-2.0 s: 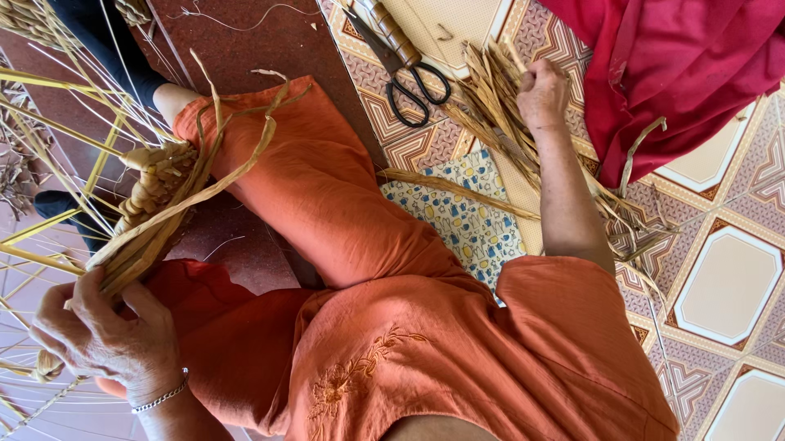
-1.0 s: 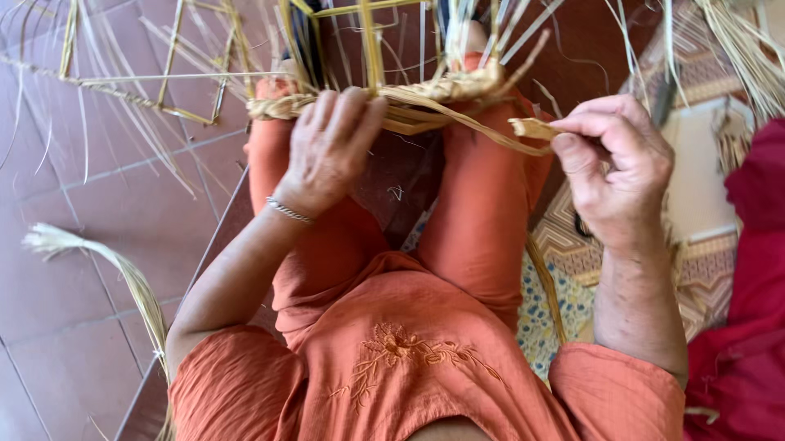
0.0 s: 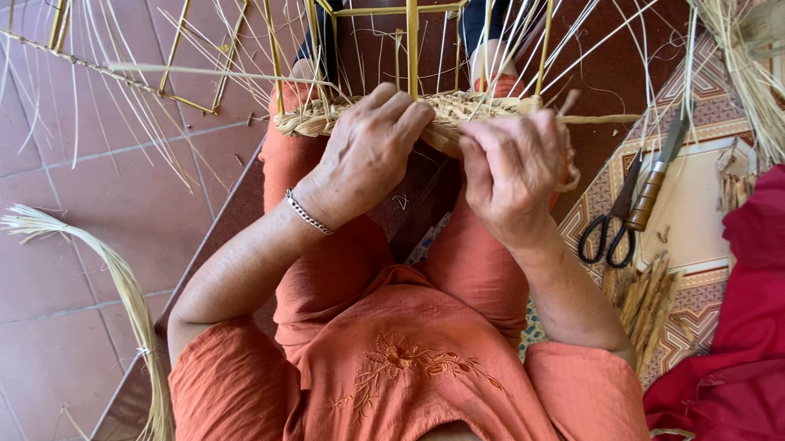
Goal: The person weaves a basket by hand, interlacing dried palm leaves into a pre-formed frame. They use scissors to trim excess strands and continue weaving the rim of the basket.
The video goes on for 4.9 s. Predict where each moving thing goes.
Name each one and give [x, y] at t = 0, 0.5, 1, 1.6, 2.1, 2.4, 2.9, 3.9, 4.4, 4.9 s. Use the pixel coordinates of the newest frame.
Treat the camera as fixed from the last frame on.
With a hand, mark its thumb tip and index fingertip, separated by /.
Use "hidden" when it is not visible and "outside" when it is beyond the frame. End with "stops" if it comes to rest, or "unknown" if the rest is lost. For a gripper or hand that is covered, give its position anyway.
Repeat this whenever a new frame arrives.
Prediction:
partly woven basket on yellow frame: [413, 81] [411, 71] [408, 66] [405, 60] [399, 43] [401, 31] [409, 30] [417, 28] [410, 49] [409, 60]
left hand: [406, 128]/[423, 113] [422, 116]/[429, 108] [442, 119]/[445, 88] [454, 118]/[439, 36] [456, 118]/[428, 24] [451, 123]/[443, 37] [436, 117]/[446, 88] [453, 114]/[443, 98] [456, 78]/[436, 47] [455, 87]/[443, 2]
right hand: [443, 139]/[458, 122] [479, 124]/[485, 108] [487, 78]/[470, 80] [469, 91]/[447, 84] [476, 86]/[459, 83] [467, 108]/[465, 88] [509, 86]/[519, 57] [462, 99]/[485, 92] [472, 130]/[488, 134] [476, 145]/[486, 136]

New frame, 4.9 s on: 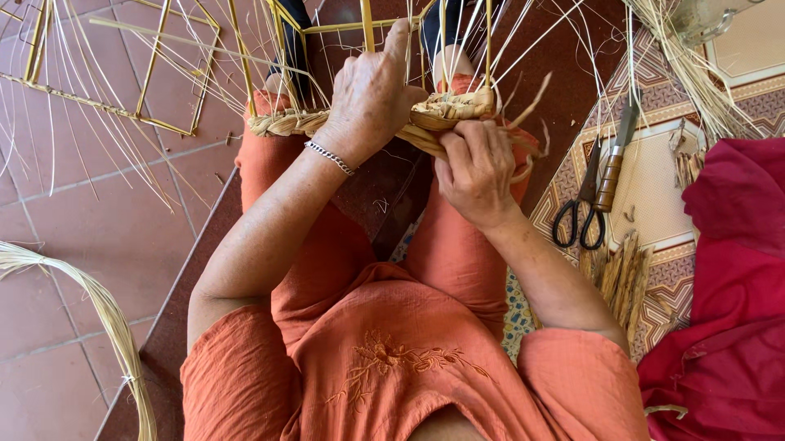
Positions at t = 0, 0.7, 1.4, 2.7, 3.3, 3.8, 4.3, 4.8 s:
left hand: [418, 97]/[399, 19] [401, 100]/[378, 67] [456, 136]/[439, 108] [389, 115]/[394, 92] [407, 124]/[418, 121] [405, 113]/[399, 110] [393, 113]/[387, 102] [390, 111]/[388, 88]
right hand: [441, 151]/[449, 141] [469, 103]/[485, 103] [485, 88]/[488, 89] [462, 138]/[474, 131] [464, 153]/[477, 141] [456, 68]/[471, 65] outside [409, 126]/[417, 106]

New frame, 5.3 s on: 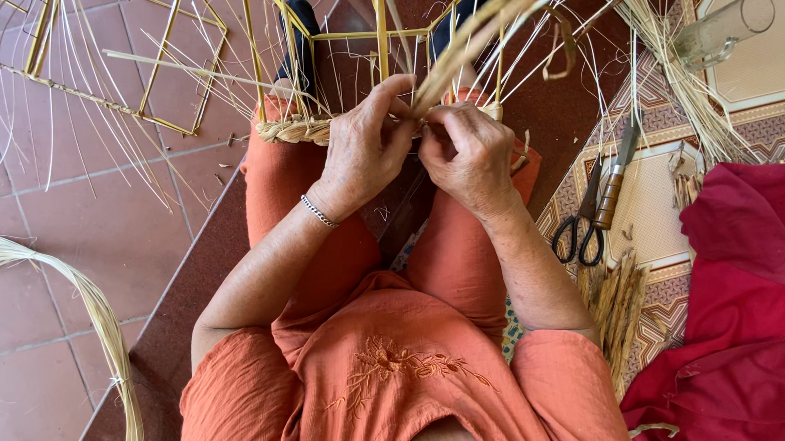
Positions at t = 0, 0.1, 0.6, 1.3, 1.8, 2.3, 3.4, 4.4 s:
left hand: [407, 127]/[408, 79] [411, 131]/[413, 90] [407, 110]/[389, 90] [411, 118]/[416, 93] [411, 97]/[402, 99] [404, 102]/[354, 29] [417, 107]/[407, 99] [434, 117]/[424, 108]
right hand: [428, 124]/[431, 114] [436, 125]/[435, 113] [443, 127]/[447, 119] [431, 116]/[443, 105] [444, 111]/[453, 103] [447, 114]/[459, 100] [446, 129]/[447, 116] [447, 153]/[452, 139]

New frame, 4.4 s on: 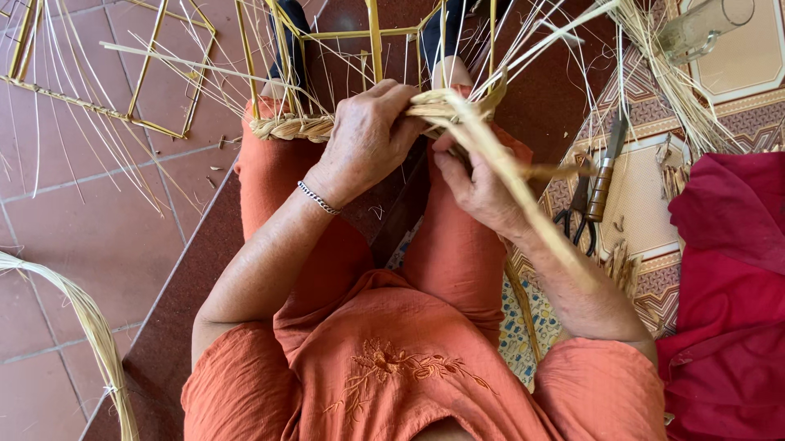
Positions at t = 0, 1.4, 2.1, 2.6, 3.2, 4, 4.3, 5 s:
left hand: [422, 116]/[411, 106] [428, 94]/[407, 112] [411, 132]/[407, 108] [428, 149]/[423, 87] [426, 144]/[425, 76] [430, 133]/[420, 84] [428, 144]/[425, 98] [424, 126]/[419, 110]
right hand: [438, 151]/[441, 137] [424, 215]/[437, 215] [571, 171]/[547, 173] [631, 205]/[598, 190] [468, 155]/[466, 145] [528, 242]/[540, 226] [457, 167]/[476, 142] [449, 115]/[447, 94]

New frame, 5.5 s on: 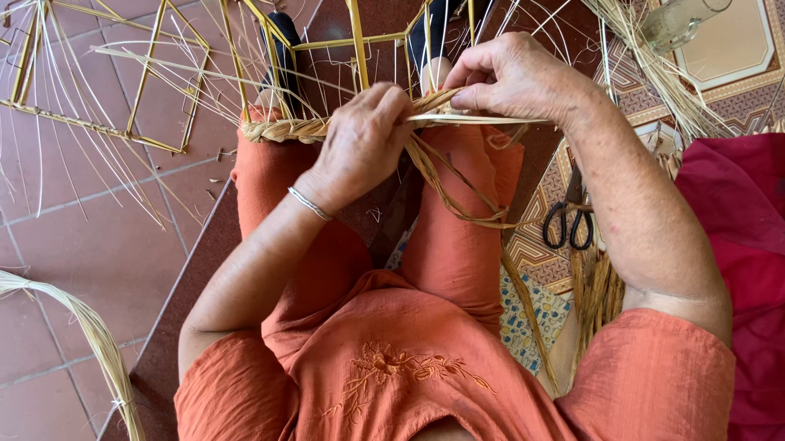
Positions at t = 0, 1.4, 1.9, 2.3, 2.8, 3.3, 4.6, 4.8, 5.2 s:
left hand: [408, 119]/[399, 114] [412, 84]/[399, 80] [377, 119]/[372, 100] [388, 105]/[377, 96] [394, 153]/[400, 135] [400, 107]/[395, 111] [434, 106]/[432, 103] [432, 111]/[433, 108] [434, 121]/[447, 104]
right hand: [457, 105]/[450, 89] [441, 157]/[453, 154] [414, 125]/[418, 120] [476, 123]/[473, 114] [426, 136]/[435, 133] [422, 130]/[433, 127] [516, 139]/[516, 134] [518, 142]/[514, 142] [519, 92]/[505, 98]

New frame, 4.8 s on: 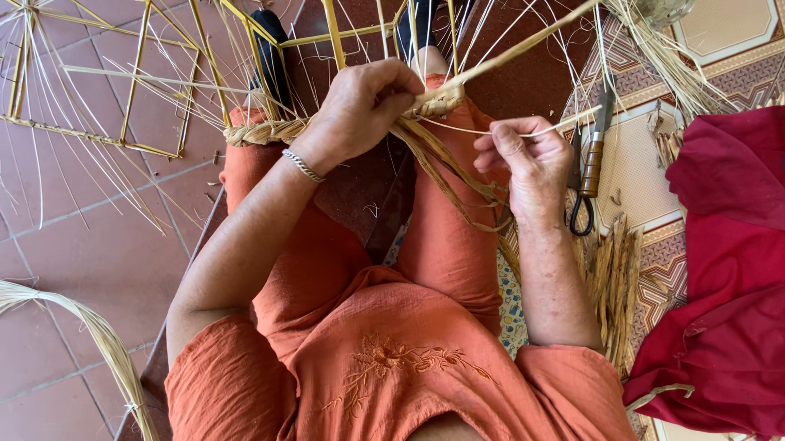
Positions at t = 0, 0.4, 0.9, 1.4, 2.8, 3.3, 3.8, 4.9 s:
partly woven basket on yellow frame: [341, 78] [341, 80] [340, 85] [339, 81] [331, 77] [327, 86] [316, 79] [296, 63]
left hand: [413, 101]/[414, 98] [417, 112]/[428, 93] [420, 114]/[412, 107] [398, 120]/[422, 108] [419, 81]/[395, 96] [422, 82]/[397, 82] [460, 102]/[441, 83] [399, 66]/[388, 55]
right hand: [503, 128]/[499, 128] [497, 75]/[485, 83] [399, 178]/[418, 145] [451, 103]/[452, 93] [455, 141]/[477, 127] [488, 105]/[489, 102] [478, 80]/[497, 68] outside

